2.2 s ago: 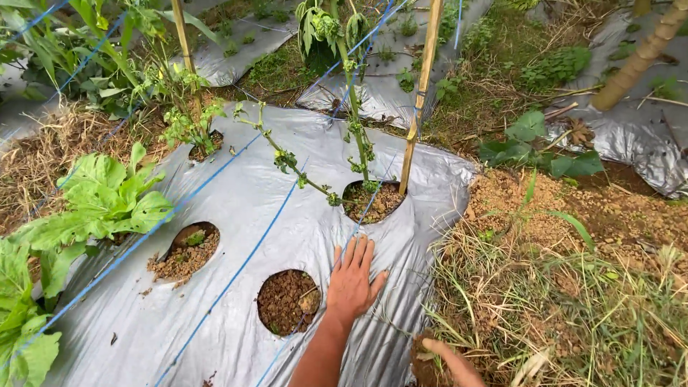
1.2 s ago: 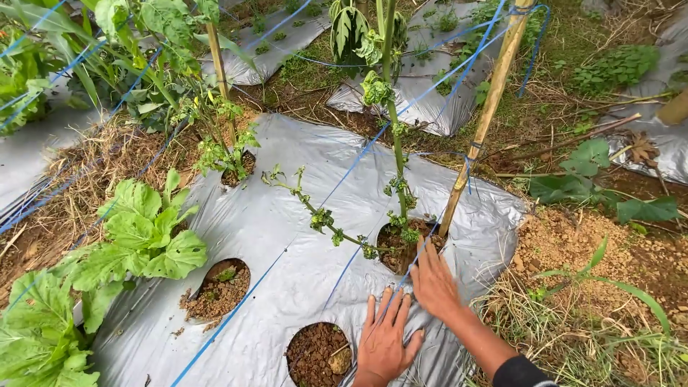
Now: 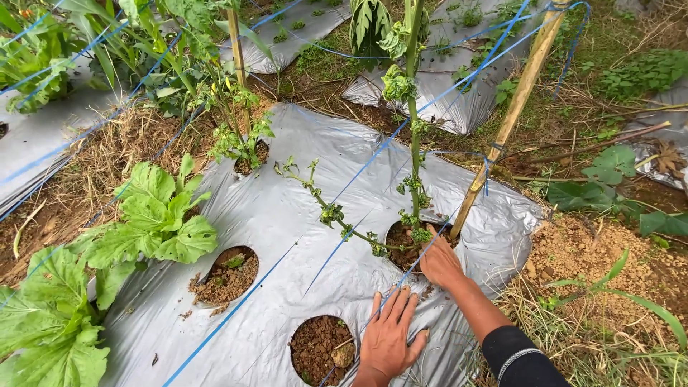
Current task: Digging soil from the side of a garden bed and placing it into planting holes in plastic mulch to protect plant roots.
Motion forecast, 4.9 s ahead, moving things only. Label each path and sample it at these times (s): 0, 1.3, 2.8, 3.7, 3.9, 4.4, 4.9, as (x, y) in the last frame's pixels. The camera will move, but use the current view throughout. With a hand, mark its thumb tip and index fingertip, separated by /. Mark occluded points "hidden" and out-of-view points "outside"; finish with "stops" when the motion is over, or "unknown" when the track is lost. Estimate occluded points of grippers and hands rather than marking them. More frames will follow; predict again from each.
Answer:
left hand: (426, 333)/(416, 296) (427, 333)/(416, 295) outside outside outside outside outside
right hand: (424, 249)/(420, 254) (417, 285)/(417, 260) outside outside outside outside outside

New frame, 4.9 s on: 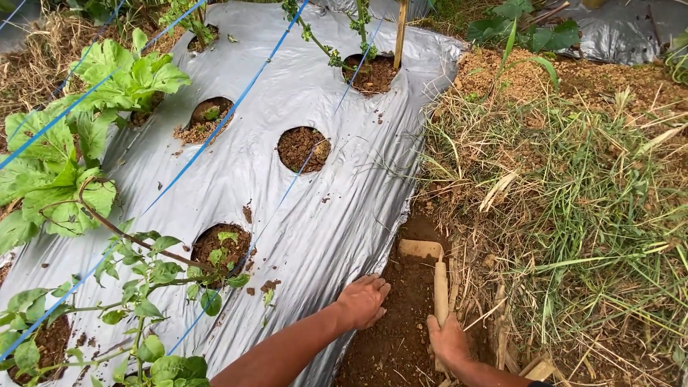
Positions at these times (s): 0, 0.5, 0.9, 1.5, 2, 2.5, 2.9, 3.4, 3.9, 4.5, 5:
small hand hoe with wooden handle: (441, 282) (436, 295) (435, 303) (439, 269) (443, 263) (438, 284) (433, 303) (440, 283) (436, 289) (432, 305) (435, 317)
left hand: (383, 310)/(389, 286) (407, 342)/(448, 325) (388, 356)/(447, 346) (411, 317)/(453, 303) (403, 301)/(455, 293) (395, 324)/(446, 312) (393, 358)/(444, 341) (402, 335)/(449, 325) (396, 333)/(444, 322) (396, 357)/(445, 340) (409, 385)/(431, 357)
right hand: (430, 319)/(440, 322) (426, 344)/(434, 338) (423, 356)/(430, 350) (435, 314)/(448, 308) (436, 307)/(451, 298) (431, 329)/(446, 320) (436, 351)/(433, 346) (434, 329)/(438, 326) (428, 333)/(425, 337) (426, 353)/(434, 348) (436, 363)/(439, 367)

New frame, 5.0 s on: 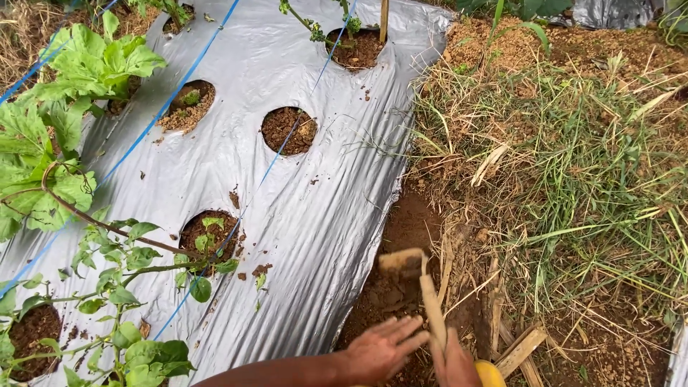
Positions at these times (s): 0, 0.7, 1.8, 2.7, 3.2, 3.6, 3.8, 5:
small hand hoe with wooden handle: (429, 295) (429, 275) (460, 255) (453, 258) stops
left hand: (405, 361)/(426, 333) (389, 342)/(374, 302) (373, 327)/(363, 297) (365, 336)/(360, 310) (363, 331)/(363, 309) (356, 328)/(356, 295) (353, 329)/(356, 297) (353, 328)/(361, 301)
right hand: (431, 339)/(435, 342) (424, 311)/(427, 319) (462, 294)/(464, 301) (365, 326)/(367, 279) (364, 324)/(366, 283) (359, 322)/(362, 295) (362, 321)/(361, 300) (356, 324)/(360, 301)

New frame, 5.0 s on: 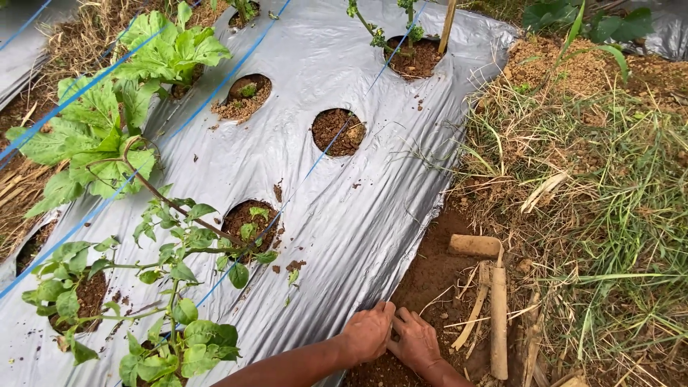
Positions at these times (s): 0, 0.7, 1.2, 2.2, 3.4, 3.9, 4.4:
handful of brown soil: hidden (401, 284) (369, 189) (262, 89) (235, 80) (244, 87) (244, 87)
left hand: (381, 338)/(392, 312) (330, 184)/(317, 168) (317, 146)/(287, 128) (309, 147)/(292, 135) (314, 146)/(291, 130) (307, 145)/(288, 126) (309, 144)/(289, 121)
right hand: (381, 334)/(387, 311) (391, 257)/(388, 257) (356, 155)/(353, 163) (245, 43)/(248, 55) (223, 83)/(223, 67) (250, 106)/(244, 88) (337, 130)/(336, 130)

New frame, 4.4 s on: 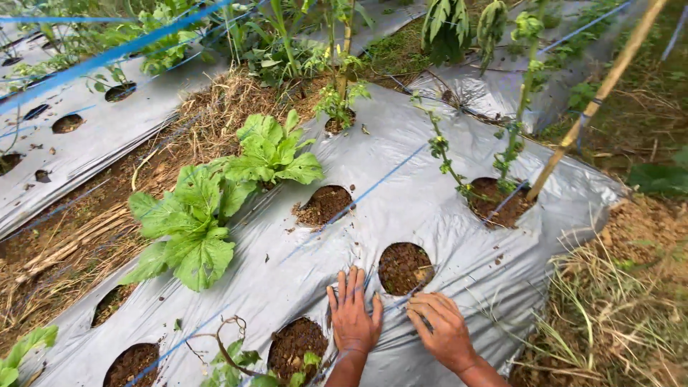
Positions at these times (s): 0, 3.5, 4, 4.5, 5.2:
left hand: (376, 298)/(362, 270) outside outside outside outside

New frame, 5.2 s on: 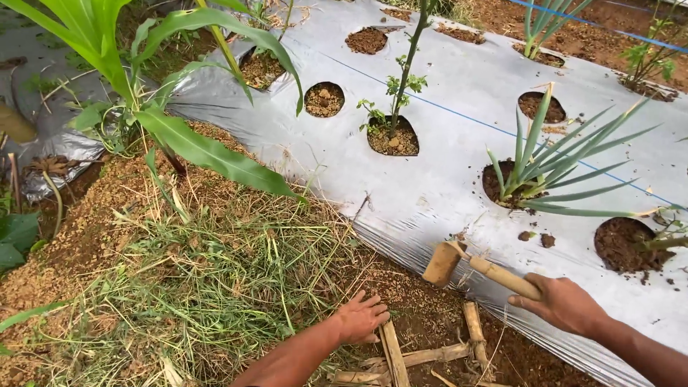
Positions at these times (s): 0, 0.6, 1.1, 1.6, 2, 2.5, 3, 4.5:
small hand hoe with wooden handle: (486, 269) (424, 261) (424, 275) (424, 285) (403, 280) (411, 281) (413, 292) (410, 323)
flat piece of dry stalk: (393, 355) (393, 355) (367, 334) (364, 347) (362, 360) stops
left hand: (379, 342)/(389, 316) (382, 367)/(396, 340) (373, 343)/(352, 344) (348, 279)/(358, 242) (326, 289)/(323, 270) (283, 290)/(312, 283) (307, 283)/(332, 273) (349, 311)/(356, 295)
right hand: (512, 303)/(521, 297) (450, 281)/(460, 276) (438, 306)/(446, 305) (426, 316)/(435, 320) (406, 310)/(413, 315) (412, 309)/(418, 316) (417, 321)/(416, 331) (409, 349)/(410, 366)

